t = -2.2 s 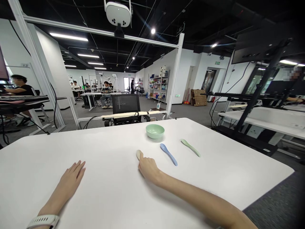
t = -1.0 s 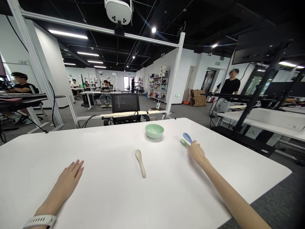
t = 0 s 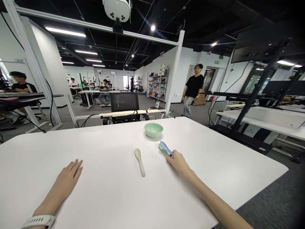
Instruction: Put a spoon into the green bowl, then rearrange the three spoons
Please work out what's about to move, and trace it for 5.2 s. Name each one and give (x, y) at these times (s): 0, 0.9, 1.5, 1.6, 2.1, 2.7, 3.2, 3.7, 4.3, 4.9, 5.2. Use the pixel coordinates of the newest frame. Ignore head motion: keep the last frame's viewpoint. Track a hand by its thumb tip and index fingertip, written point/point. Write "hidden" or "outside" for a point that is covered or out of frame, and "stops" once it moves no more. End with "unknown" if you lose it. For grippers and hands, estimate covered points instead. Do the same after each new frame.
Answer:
blue spoon: (168, 150) (169, 149) (186, 146) stops
right hand: (169, 157)/(170, 158) (167, 153)/(171, 154) (188, 147)/(188, 148) (187, 147)/(188, 149) (188, 147)/(188, 148) (188, 147)/(188, 146) (173, 145)/(169, 142) (169, 146)/(165, 144) (169, 146)/(165, 144) (144, 152)/(145, 150) (140, 161)/(138, 157)

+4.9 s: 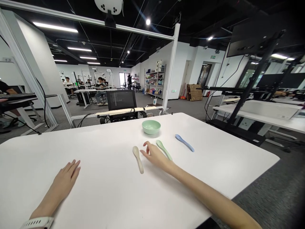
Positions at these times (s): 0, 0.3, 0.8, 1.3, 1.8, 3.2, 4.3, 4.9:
beige spoon: (138, 159) (136, 156) (152, 124) (155, 128) (156, 129) (152, 127) (150, 148) (140, 153)
green spoon: (164, 149) (164, 149) (164, 149) (164, 149) (164, 149) (164, 149) (154, 155) (143, 159)
right hand: (142, 150)/(143, 148) (138, 158)/(137, 155) (155, 124)/(153, 125) (157, 124)/(156, 123) (166, 144)/(163, 142) (152, 126)/(152, 125) (152, 152)/(154, 154) (143, 157)/(143, 159)

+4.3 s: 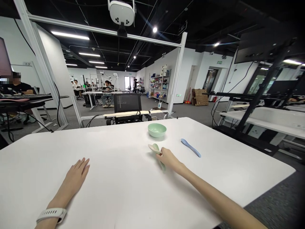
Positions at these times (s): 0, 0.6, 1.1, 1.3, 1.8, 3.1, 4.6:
beige spoon: (156, 151) (146, 155) (146, 155) (146, 155) (145, 156) (148, 153) (170, 151)
green spoon: (160, 158) (149, 161) stops
right hand: (158, 155)/(160, 156) (149, 160)/(149, 161) (149, 159)/(149, 160) (149, 159)/(149, 160) (149, 159)/(149, 160) (147, 156)/(152, 155) (172, 152)/(173, 152)

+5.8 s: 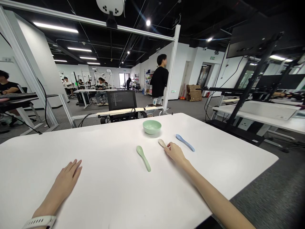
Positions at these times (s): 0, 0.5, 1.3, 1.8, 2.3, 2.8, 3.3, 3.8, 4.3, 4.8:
beige spoon: (165, 146) (166, 148) (166, 148) (166, 147) (158, 123) (154, 127) (156, 128) (156, 128) (156, 128) (152, 127)
right hand: (166, 148)/(167, 149) (169, 139)/(164, 138) (168, 141)/(164, 141) (167, 149)/(165, 145) (160, 124)/(158, 126) (155, 127)/(154, 128) (165, 129)/(162, 128) (165, 143)/(162, 141) (163, 126)/(159, 126) (152, 127)/(153, 126)

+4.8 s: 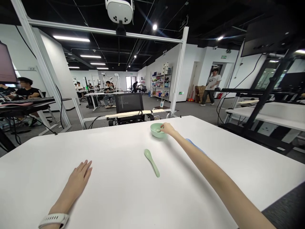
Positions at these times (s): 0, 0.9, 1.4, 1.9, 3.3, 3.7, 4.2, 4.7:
beige spoon: (160, 130) (175, 150) (177, 152) stops
blue spoon: (195, 146) (195, 146) (195, 146) (197, 146) (196, 145) (176, 145) (144, 166) (152, 165)
green spoon: (152, 162) (152, 162) (152, 162) (152, 162) (152, 162) (152, 162) (150, 158) (168, 144)
left hand: (91, 168)/(92, 162) (89, 169)/(90, 162) (89, 169)/(90, 162) (89, 169)/(90, 162) (89, 169)/(91, 162) (104, 163)/(104, 160) (142, 155)/(140, 170) (146, 155)/(149, 166)
right hand: (161, 130)/(161, 128) (177, 153)/(175, 148) (184, 144)/(185, 142) (195, 146)/(195, 147) (195, 146)/(195, 147) (173, 147)/(176, 150) (146, 161)/(148, 164) (170, 148)/(168, 141)

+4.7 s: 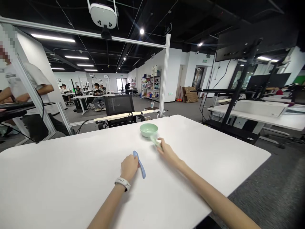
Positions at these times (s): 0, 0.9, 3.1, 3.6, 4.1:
green spoon: (157, 143) (181, 142) hidden (181, 143) (181, 143)
right hand: (158, 147)/(156, 140) (182, 143)/(179, 141) (170, 141)/(166, 137) (165, 145)/(161, 143) (165, 144)/(161, 143)

